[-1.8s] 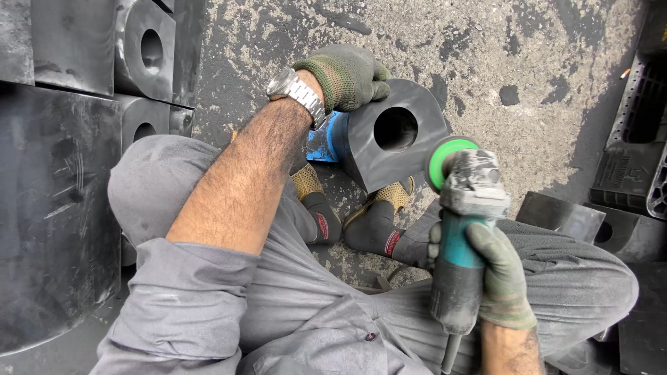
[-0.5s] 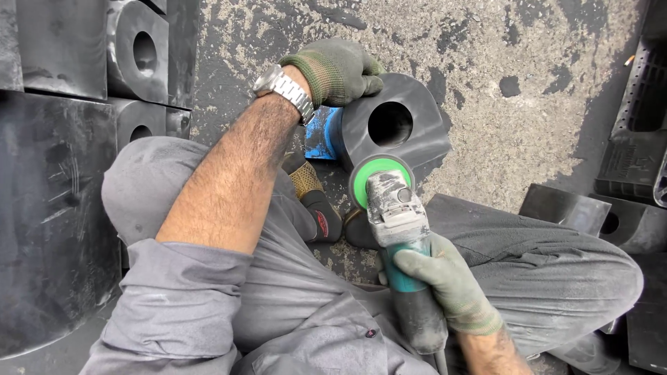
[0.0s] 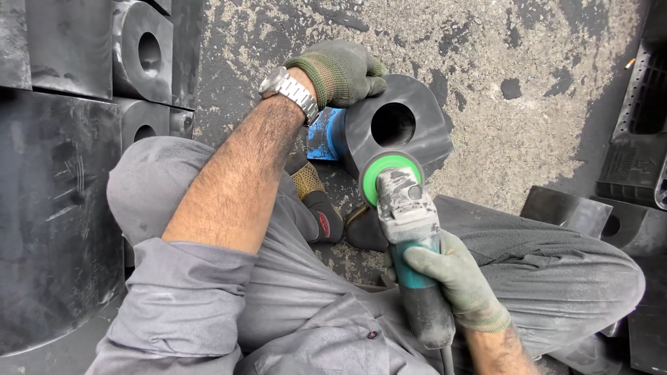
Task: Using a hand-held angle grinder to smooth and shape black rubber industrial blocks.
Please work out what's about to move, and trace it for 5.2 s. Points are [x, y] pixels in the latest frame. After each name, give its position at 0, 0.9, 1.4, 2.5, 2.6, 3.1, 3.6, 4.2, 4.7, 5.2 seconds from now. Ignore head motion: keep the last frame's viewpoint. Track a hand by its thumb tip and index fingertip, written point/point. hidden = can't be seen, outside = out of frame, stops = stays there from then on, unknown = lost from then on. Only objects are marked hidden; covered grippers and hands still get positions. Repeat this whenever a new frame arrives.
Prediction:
teal angle grinder with green disc: [414, 245] [564, 221] [569, 233] [542, 218] [537, 220] [474, 220] [353, 158] [321, 149] [339, 150] [360, 152]
black D-shaped rubber block with hole: [389, 129] [391, 130] [398, 135] [385, 136] [380, 138] [381, 150] [401, 151] stops
left hand: [385, 85]/[380, 76] [428, 277]/[432, 245] [374, 204]/[393, 155] [327, 83]/[322, 122] [319, 88]/[317, 124] [345, 137]/[331, 144] [352, 185]/[356, 186] [316, 171]/[319, 170] [334, 170]/[333, 181] [356, 173]/[350, 182]
right hand: [411, 252]/[394, 244] [600, 232]/[543, 209] [599, 244]/[547, 213] [563, 229]/[521, 201] [558, 231]/[516, 200] [484, 225]/[454, 200] [341, 158]/[340, 147] [306, 147]/[313, 146] [328, 146]/[331, 147] [352, 146]/[352, 150]

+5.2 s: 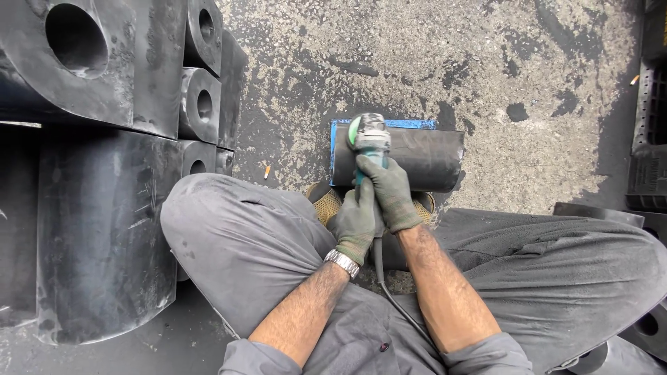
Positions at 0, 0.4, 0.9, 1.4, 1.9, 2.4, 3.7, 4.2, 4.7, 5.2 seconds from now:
teal angle grinder with green disc: [371, 165] [386, 164] [407, 163] [469, 168] [622, 214] [626, 205] [570, 206] [571, 207] [583, 208] [568, 210]
black D-shaped rubber block with hole: [398, 158] [398, 158] [398, 158] [398, 158] [404, 157] [405, 157] [366, 106] [385, 93] [445, 117] [446, 125]
left hand: [368, 182]/[366, 194] [382, 182]/[377, 197] [406, 177]/[399, 193] [464, 176]/[445, 196] [477, 199]/[471, 184] [461, 192]/[459, 185] [407, 105]/[392, 97] [411, 127]/[399, 113] [483, 139]/[464, 136] [471, 177]/[447, 157]
right hand: [362, 158]/[363, 163] [379, 158]/[378, 163] [402, 155]/[399, 159] [468, 157]/[459, 162] [651, 213]/[613, 201] [651, 203]/[607, 194] [584, 199]/[558, 191] [586, 201]/[559, 193] [595, 202]/[583, 189] [582, 203]/[560, 195]

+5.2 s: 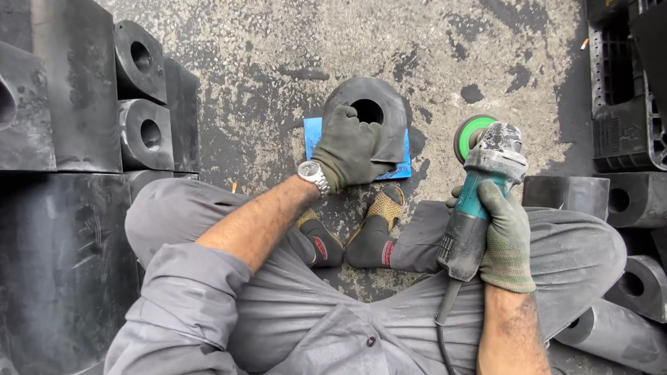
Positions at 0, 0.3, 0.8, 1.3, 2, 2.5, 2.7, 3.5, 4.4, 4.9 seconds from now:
teal angle grinder with green disc: [479, 191] [470, 198] [431, 229] [373, 245] [392, 238] [387, 228] [405, 223] [375, 217] [376, 214] [362, 213]
left hand: [391, 171]/[366, 154] [403, 163]/[372, 143] [381, 184]/[361, 157] [363, 290]/[369, 270] [389, 269]/[382, 270] [383, 258]/[379, 262] [398, 249]/[390, 260] [374, 243]/[375, 248] [370, 247]/[377, 250] [359, 238]/[367, 242]
right hand: [487, 183]/[474, 176] [475, 195]/[461, 186] [433, 229]/[422, 217] [364, 254]/[366, 234] [390, 241]/[387, 230] [384, 230]/[381, 221] [407, 224]/[401, 219] [369, 218]/[368, 210] [367, 215]/[368, 203] [355, 213]/[357, 199]

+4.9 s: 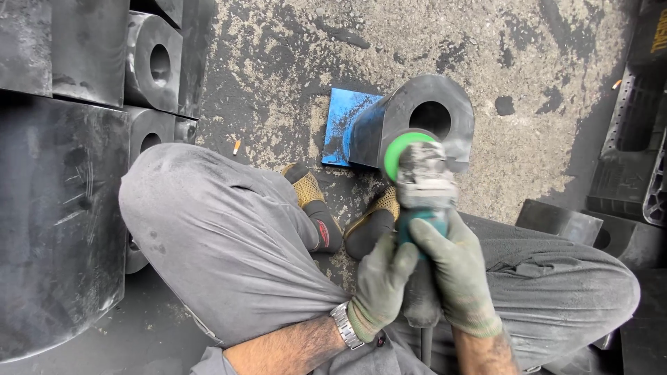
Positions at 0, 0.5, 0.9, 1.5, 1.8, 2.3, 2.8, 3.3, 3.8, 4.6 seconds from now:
teal angle grinder with green disc: [422, 219] [424, 209] [449, 220] [421, 214] [467, 227] [495, 224] [493, 258] [471, 263] [481, 245] [482, 254]
black D-shaped rubber block with hole: [417, 124] [417, 124] [417, 124] [417, 124] [417, 124] [417, 124] [429, 129] [416, 141] stops
left hand: [416, 247]/[408, 248] [416, 240]/[410, 244] [432, 245]/[420, 250] [411, 244]/[409, 246] [453, 249]/[435, 253] [473, 242]/[454, 252] [436, 116]/[404, 60] [430, 128]/[446, 88] [427, 125]/[442, 88] [428, 127]/[441, 90]
right hand: [423, 221]/[419, 202] [426, 212]/[420, 194] [452, 220]/[441, 211] [416, 220]/[412, 201] [475, 225]/[459, 217] [508, 224]/[485, 212] [503, 256]/[481, 240] [474, 265]/[458, 247] [484, 247]/[469, 237] [480, 258]/[467, 246]

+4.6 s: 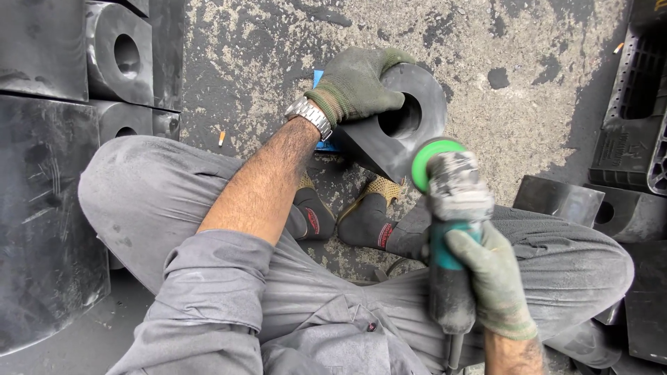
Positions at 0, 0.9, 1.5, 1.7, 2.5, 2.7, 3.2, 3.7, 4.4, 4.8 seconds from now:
teal angle grinder with green disc: [454, 229] [458, 221] [447, 217] [447, 211] [425, 216] [481, 200] [475, 222] [422, 248] [455, 213] [439, 214]
left hand: [398, 101]/[409, 61] [398, 102]/[408, 61] [406, 69]/[404, 65] [406, 69]/[402, 65] [402, 62]/[387, 83] [407, 63]/[390, 84] [388, 108]/[381, 55] [389, 90]/[414, 60] [389, 90]/[415, 55] [402, 65]/[409, 52]
right hand: [451, 233]/[442, 222] [459, 227]/[446, 211] [443, 222]/[433, 208] [444, 214]/[434, 203] [422, 220]/[415, 203] [487, 201]/[473, 187] [482, 223]/[459, 210] [416, 252]/[405, 241] [450, 212]/[435, 204] [433, 217]/[421, 215]

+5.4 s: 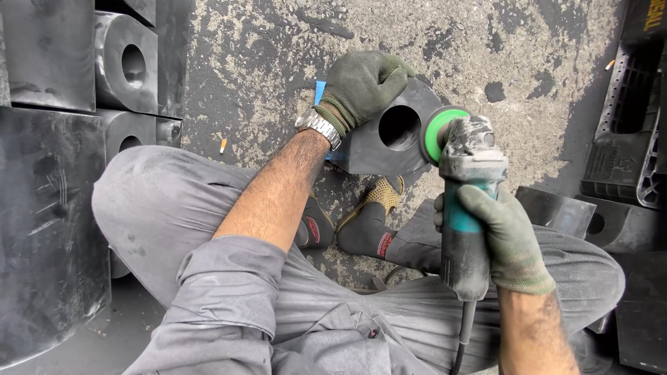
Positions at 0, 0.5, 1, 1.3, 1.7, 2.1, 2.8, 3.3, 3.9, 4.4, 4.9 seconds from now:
teal angle grinder with green disc: [466, 194] [461, 191] [457, 184] [459, 220] [460, 257] [471, 262] [432, 235] [424, 241] [405, 236] stops
black D-shaped rubber block with hole: [393, 128] [392, 127] [393, 129] [393, 130] [395, 130] [398, 127] [381, 130] [376, 130] stops
left hand: [403, 73]/[404, 71] [401, 72]/[403, 75] [404, 71]/[405, 72] [404, 72]/[407, 75] [405, 71]/[402, 71] [403, 123]/[341, 62] [388, 124]/[426, 64] [390, 125]/[422, 62] [392, 122]/[421, 61] [391, 122]/[417, 61] [403, 88]/[412, 65]
right hand: [466, 191]/[451, 184] [455, 185]/[441, 182] [453, 176]/[441, 168] [459, 215]/[442, 203] [464, 253]/[440, 246] [472, 260]/[451, 251] [429, 236]/[414, 238] [417, 242]/[408, 237] [394, 243]/[390, 232] stops

